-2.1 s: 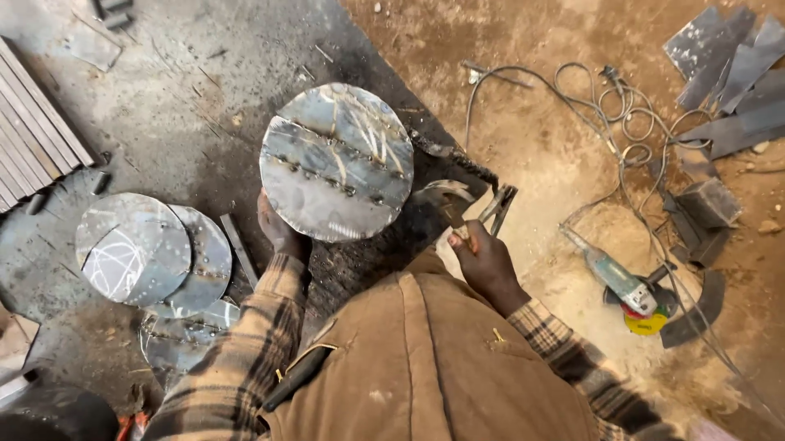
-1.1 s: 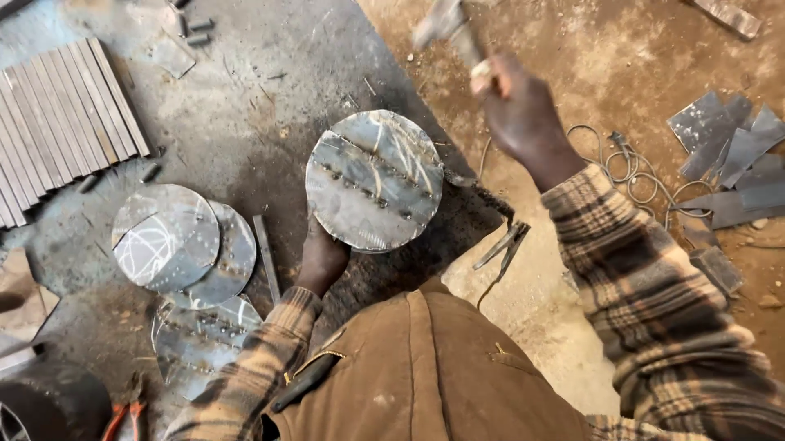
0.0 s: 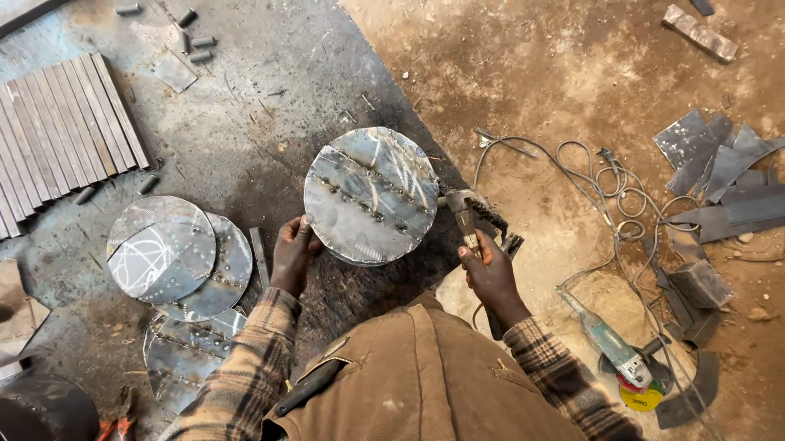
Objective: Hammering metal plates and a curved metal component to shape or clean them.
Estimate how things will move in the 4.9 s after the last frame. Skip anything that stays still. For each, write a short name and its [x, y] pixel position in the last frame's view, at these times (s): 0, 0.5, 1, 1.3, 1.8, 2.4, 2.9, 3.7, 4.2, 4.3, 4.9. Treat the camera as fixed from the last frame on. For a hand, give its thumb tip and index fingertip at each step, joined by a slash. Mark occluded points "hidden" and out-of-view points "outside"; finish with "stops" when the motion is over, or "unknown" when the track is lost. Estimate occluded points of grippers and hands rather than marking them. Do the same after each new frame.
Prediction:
welded metal pot with round base: [370, 196] [397, 194] [378, 188] [333, 171] [377, 176] [399, 167] [398, 164] [391, 178] [389, 180] [388, 184] [400, 191]
claw hammer: [472, 241] [487, 251] [481, 266] [481, 261] [468, 261] [546, 215] [507, 194] [488, 203] [502, 191] [511, 205] [513, 241]
left hand: [308, 217]/[309, 220] [342, 211]/[300, 208] [335, 179]/[344, 190] [323, 187]/[320, 193] [355, 182]/[353, 187] [382, 168]/[373, 179] [384, 171]/[373, 184] [382, 210]/[372, 215] [376, 223]/[368, 224] [375, 231]/[370, 232] [365, 171]/[367, 181]
right hand: [462, 250]/[467, 232] [475, 254]/[483, 237] [474, 272]/[476, 261] [470, 272]/[480, 257] [462, 268]/[462, 259] [548, 213]/[531, 213] [535, 188]/[543, 165] [498, 203]/[500, 186] [483, 203]/[489, 161] [503, 204]/[512, 168] [511, 240]/[521, 209]

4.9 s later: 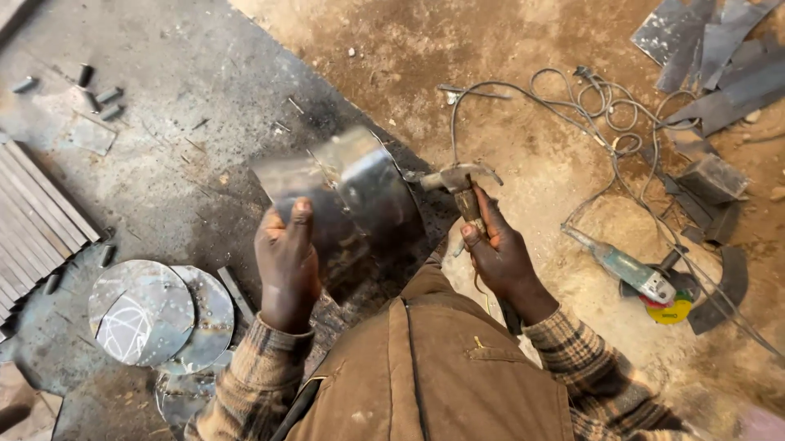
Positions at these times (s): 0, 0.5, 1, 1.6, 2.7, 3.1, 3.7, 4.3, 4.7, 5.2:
welded metal pot with round base: [343, 206] [338, 181] [337, 186] [335, 184] [335, 181] [334, 180] [331, 179] [325, 174] [325, 175] [321, 170]
claw hammer: [475, 224] [455, 206] [450, 193] [542, 171] [526, 157] [453, 177] [464, 194] [461, 171] [441, 200] [461, 169]
left hand: [298, 198]/[307, 206] [310, 207]/[313, 214] [319, 223]/[323, 228] [316, 179]/[306, 189] [316, 183]/[308, 195] [315, 180]/[307, 190] [303, 177]/[291, 187] [301, 170]/[283, 176] [297, 156]/[279, 162] [287, 150]/[252, 155]
right hand: [471, 226]/[476, 188] [489, 192]/[493, 163] [446, 199]/[452, 154] [556, 181]/[509, 156] [538, 168]/[492, 159] [495, 181]/[458, 185] [473, 195]/[451, 220] [470, 180]/[449, 198] [451, 200]/[432, 226] [454, 186]/[439, 203]

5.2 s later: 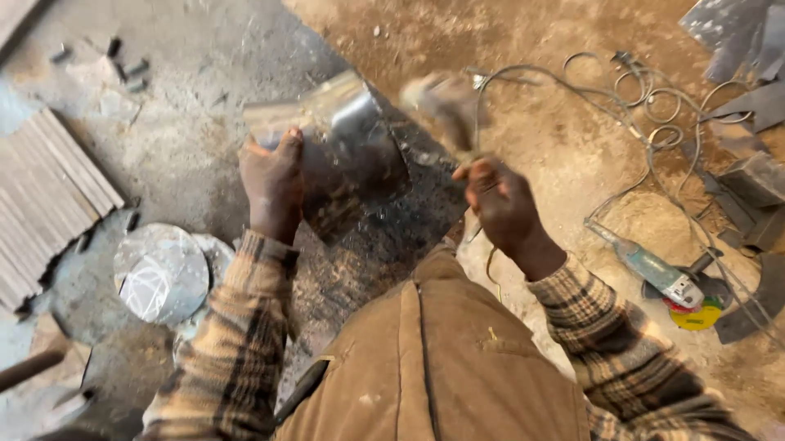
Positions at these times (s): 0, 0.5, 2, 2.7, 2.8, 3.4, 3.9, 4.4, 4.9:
welded metal pot with round base: [329, 152] [320, 143] [328, 140] [351, 159] [351, 159] [348, 156] [342, 154] stops
claw hammer: [470, 156] [449, 210] [462, 195] [485, 164] [458, 163] [472, 143] [458, 148] [449, 143] [463, 175]
left hand: [295, 130]/[261, 134] [274, 108]/[261, 120] [275, 97]/[264, 105] [317, 141]/[309, 153] [318, 141]/[308, 154] [321, 146]/[305, 159] [312, 133]/[298, 142] [308, 121]/[292, 129] [304, 116]/[290, 126]
right hand: [461, 173]/[446, 190] [455, 215]/[435, 227] [473, 198]/[452, 213] [496, 165]/[461, 178] [482, 160]/[454, 176] [478, 153]/[462, 173] [464, 157]/[446, 175] [457, 146]/[443, 170] [468, 177]/[446, 197]

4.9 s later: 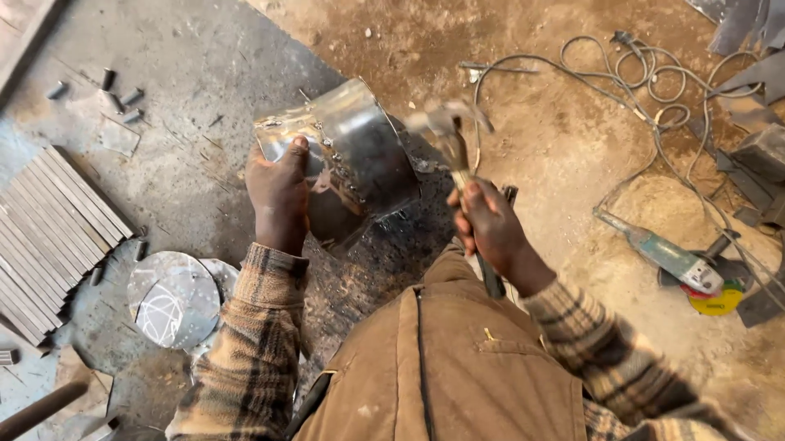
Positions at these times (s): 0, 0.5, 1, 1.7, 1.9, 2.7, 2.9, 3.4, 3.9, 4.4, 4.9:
welded metal pot with round base: [339, 160] [332, 142] [340, 155] [334, 142] [328, 129] [334, 149] [338, 153] [344, 156] [342, 166] [341, 145] [346, 162]
claw hammer: [462, 179] [491, 197] [547, 91] [482, 196] [505, 189] [486, 183] [489, 172] [582, 73] [506, 127] [522, 97] [545, 85]
left hand: [297, 132]/[284, 142] [316, 124]/[296, 140] [315, 134]/[302, 149] [273, 106]/[281, 121] [312, 144]/[310, 155] [292, 122]/[285, 137] [303, 137]/[287, 154] [316, 145]/[299, 155] [321, 150]/[296, 155] [325, 144]/[300, 159] [317, 158]/[297, 164]
right hand: [468, 182]/[447, 202] [500, 205]/[479, 220] [553, 99]/[500, 114] [489, 199]/[468, 220] [508, 197]/[488, 214] [494, 189]/[472, 206] [503, 172]/[471, 193] [562, 89]/[512, 109] [513, 135]/[476, 156] [515, 128]/[502, 149] [530, 109]/[489, 122]

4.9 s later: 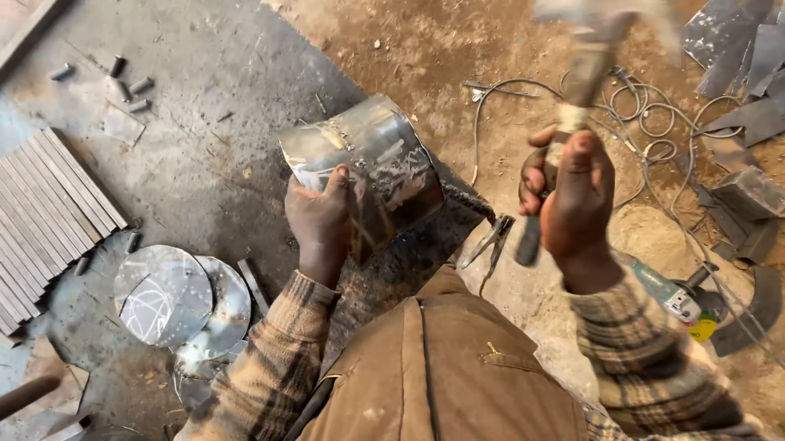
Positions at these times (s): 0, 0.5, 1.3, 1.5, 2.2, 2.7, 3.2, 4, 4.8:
welded metal pot with round base: [362, 174] [363, 174] [360, 172] [363, 174] [363, 173] [362, 179] [361, 175] [365, 172] [384, 192]
claw hammer: [570, 120] [479, 169] [558, 176] [511, 181] [481, 209] [511, 177] [449, 171] [551, 227] [651, 235]
left hand: [335, 168]/[313, 172] [341, 164]/[321, 168] [329, 159]/[312, 160] [332, 161]/[309, 162] [339, 153]/[313, 157] [333, 157]/[315, 160] [336, 158]/[314, 162] [356, 158]/[328, 168] [365, 181]/[352, 189]
right hand: [556, 141]/[511, 149] [535, 147]/[501, 156] [600, 195]/[544, 176] [518, 179]/[482, 213] [495, 208]/[468, 234] [524, 176]/[485, 192] [466, 170]/[457, 202] [548, 241]/[526, 250] [599, 247]/[601, 232]

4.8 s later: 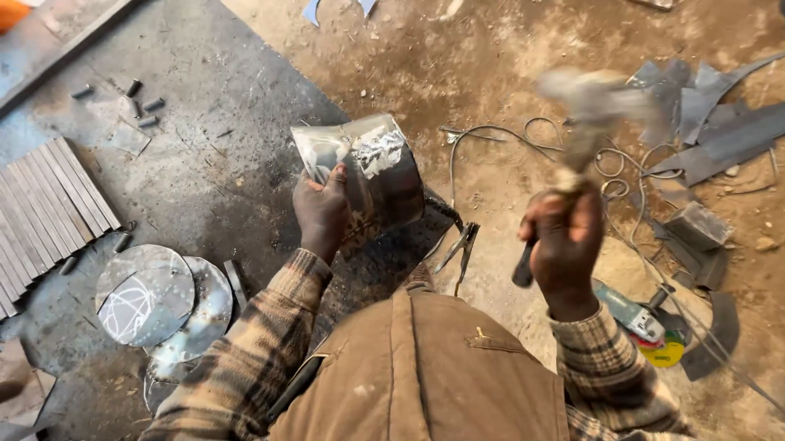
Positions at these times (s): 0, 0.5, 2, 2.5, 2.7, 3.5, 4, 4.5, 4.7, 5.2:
welded metal pot with round base: [362, 175] [366, 169] [370, 164] [366, 159] stops
claw hammer: [568, 181] [538, 135] [483, 142] [468, 153] [545, 117] [604, 94] [549, 150] [470, 166] [511, 118] [482, 134]
left hand: [345, 163]/[334, 173] [345, 157]/[331, 167] [355, 151]/[338, 169] [358, 153]/[341, 167] [351, 153]/[335, 167] [351, 143]/[332, 155] [345, 139]/[327, 147] [344, 139]/[328, 146] [344, 138]/[328, 145] [347, 145]/[330, 154]
right hand: [531, 195]/[533, 185] [505, 155]/[505, 153] [473, 175]/[486, 169] [463, 190]/[473, 177] [531, 137]/[512, 124] [588, 114]/[546, 107] [567, 158]/[539, 149] [476, 167]/[470, 178] [503, 124]/[493, 163] [502, 131]/[487, 134]

